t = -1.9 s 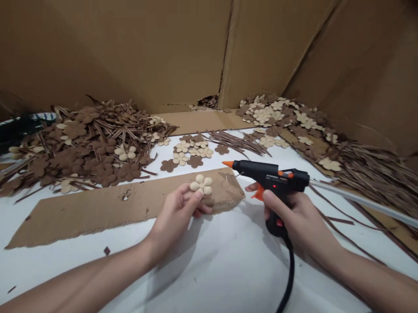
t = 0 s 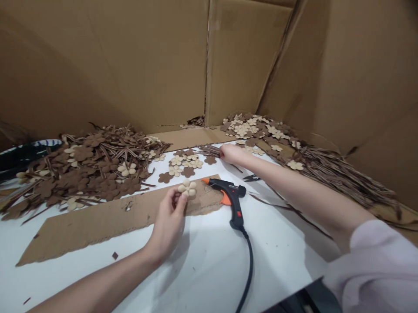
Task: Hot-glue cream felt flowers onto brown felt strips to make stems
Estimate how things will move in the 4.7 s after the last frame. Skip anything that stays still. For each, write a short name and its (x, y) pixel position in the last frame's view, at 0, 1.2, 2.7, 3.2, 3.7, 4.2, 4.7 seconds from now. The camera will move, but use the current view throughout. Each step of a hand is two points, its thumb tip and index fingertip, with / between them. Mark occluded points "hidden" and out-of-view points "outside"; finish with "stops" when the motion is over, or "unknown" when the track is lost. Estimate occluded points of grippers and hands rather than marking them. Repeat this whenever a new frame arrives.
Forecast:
cream felt flower: (187, 189) (188, 196) stops
brown felt strip: hidden (203, 219) (207, 212) (204, 210) (201, 210) stops
left hand: (189, 192)/(191, 191) (190, 198)/(195, 212) (207, 215)/(205, 227) (214, 218)/(208, 222) (212, 219)/(208, 228) stops
right hand: (218, 158)/(218, 153) (215, 212)/(208, 215) (205, 204)/(210, 214) (206, 205)/(209, 213) (209, 209)/(206, 208) (212, 201)/(216, 214) (210, 212)/(211, 218)

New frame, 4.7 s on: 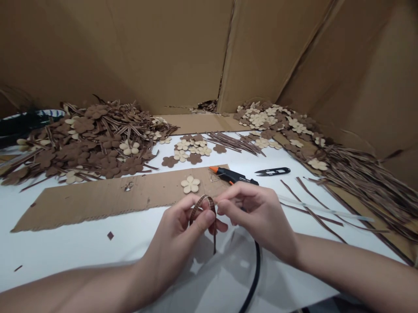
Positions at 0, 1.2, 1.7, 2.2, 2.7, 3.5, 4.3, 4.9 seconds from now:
brown felt strip: (207, 197) (209, 213) (210, 215) (209, 208) (205, 205) (205, 200) (205, 200) (207, 210)
left hand: (216, 210)/(214, 220) (209, 219)/(203, 231) (207, 221)/(204, 233) (214, 217)/(208, 227) (214, 217)/(212, 226) (215, 212)/(213, 224) (216, 211)/(214, 223) (211, 221)/(205, 231)
right hand: (217, 203)/(219, 211) (216, 224)/(222, 227) (216, 224)/(222, 227) (225, 209)/(226, 220) (224, 224)/(214, 225) (276, 288)/(272, 299) (230, 193)/(234, 211) (224, 227)/(216, 230)

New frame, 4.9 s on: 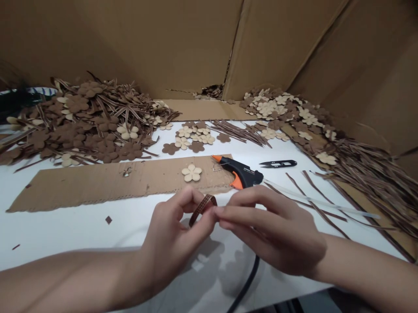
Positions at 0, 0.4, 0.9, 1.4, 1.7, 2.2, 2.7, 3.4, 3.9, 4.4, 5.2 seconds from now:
brown felt strip: (208, 199) (210, 205) (211, 208) (212, 208) (212, 209) (213, 209) (212, 209) (212, 209) (213, 208) (213, 206) (209, 209)
left hand: (212, 210)/(205, 220) (206, 215)/(203, 223) (203, 217)/(203, 223) (209, 217)/(204, 226) (207, 218)/(206, 225) (209, 217)/(205, 227) (211, 218)/(205, 228) (210, 216)/(204, 229) (205, 214)/(203, 229) (214, 216)/(212, 224) (216, 215)/(217, 226)
right hand: (227, 218)/(217, 220) (221, 225)/(214, 225) (221, 225)/(213, 225) (224, 226)/(221, 227) (223, 232)/(212, 230) (223, 230)/(221, 234) (225, 234)/(217, 233) (228, 229)/(220, 232) (239, 232)/(218, 228) (244, 195)/(237, 206) (229, 211)/(217, 213)

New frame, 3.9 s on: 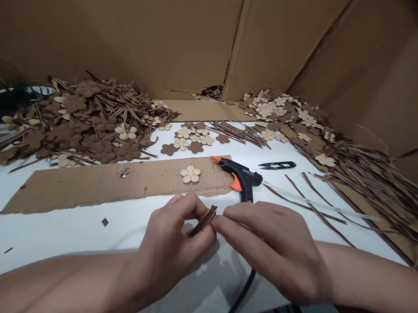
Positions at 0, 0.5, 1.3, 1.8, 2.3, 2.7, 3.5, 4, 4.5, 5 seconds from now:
brown felt strip: (212, 210) (211, 208) (207, 212) (210, 221) (219, 223) (215, 217) (218, 193) (218, 194) (224, 198) (222, 199)
left hand: (203, 216)/(201, 232) (212, 219)/(210, 227) (215, 218)/(215, 229) (214, 228)/(215, 233) (223, 231)/(223, 242) (223, 226)/(220, 237) (211, 200)/(210, 209) (216, 204)/(211, 221) (206, 204)/(202, 209) (208, 203)/(198, 217)
right hand: (237, 237)/(217, 231) (243, 198)/(236, 209) (228, 214)/(216, 216) (231, 230)/(225, 236) (239, 207)/(234, 223) (230, 204)/(224, 210) (218, 198)/(222, 200) (217, 191)/(220, 196) (223, 192)/(230, 194) (221, 193)/(227, 194)

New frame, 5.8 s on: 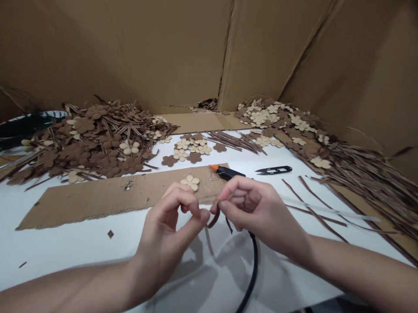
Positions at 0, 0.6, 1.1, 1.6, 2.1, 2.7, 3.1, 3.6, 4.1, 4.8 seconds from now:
brown felt strip: (217, 207) (217, 208) (217, 208) (217, 208) (221, 213) (216, 209) (215, 204) (214, 202) (214, 218) (214, 229)
left hand: (205, 209)/(196, 222) (207, 210)/(195, 221) (208, 210)/(195, 221) (207, 210)/(195, 224) (209, 215)/(198, 217) (201, 220)/(193, 231) (203, 223)/(196, 235) (206, 225)/(199, 238) (214, 221)/(203, 235) (206, 224)/(202, 239)
right hand: (217, 203)/(222, 204) (217, 203)/(222, 204) (217, 204)/(222, 205) (217, 204)/(222, 205) (222, 209)/(222, 210) (221, 228)/(212, 230) (230, 239)/(222, 245) (224, 227)/(215, 229) (224, 222)/(218, 226) (220, 227)/(217, 235)

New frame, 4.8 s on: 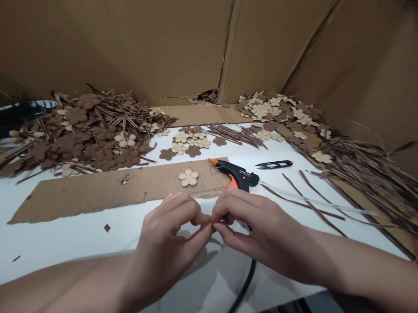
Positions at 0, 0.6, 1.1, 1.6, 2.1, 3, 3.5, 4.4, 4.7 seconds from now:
brown felt strip: (213, 223) (215, 226) (222, 223) (217, 197) (217, 202) (215, 216) (214, 221) (218, 221) (217, 220)
left hand: (204, 218)/(200, 234) (206, 218)/(200, 238) (208, 218)/(203, 229) (199, 209)/(205, 206) (195, 207)/(192, 221) (198, 216)/(197, 231) (202, 215)/(200, 233) (202, 221)/(204, 236) (204, 218)/(202, 229)
right hand: (219, 221)/(216, 230) (218, 221)/(215, 232) (222, 206)/(225, 212) (218, 193)/(204, 194) (217, 195)/(204, 199) (220, 228)/(213, 231) (218, 228)/(216, 235) (227, 215)/(224, 225) (222, 217)/(221, 224)

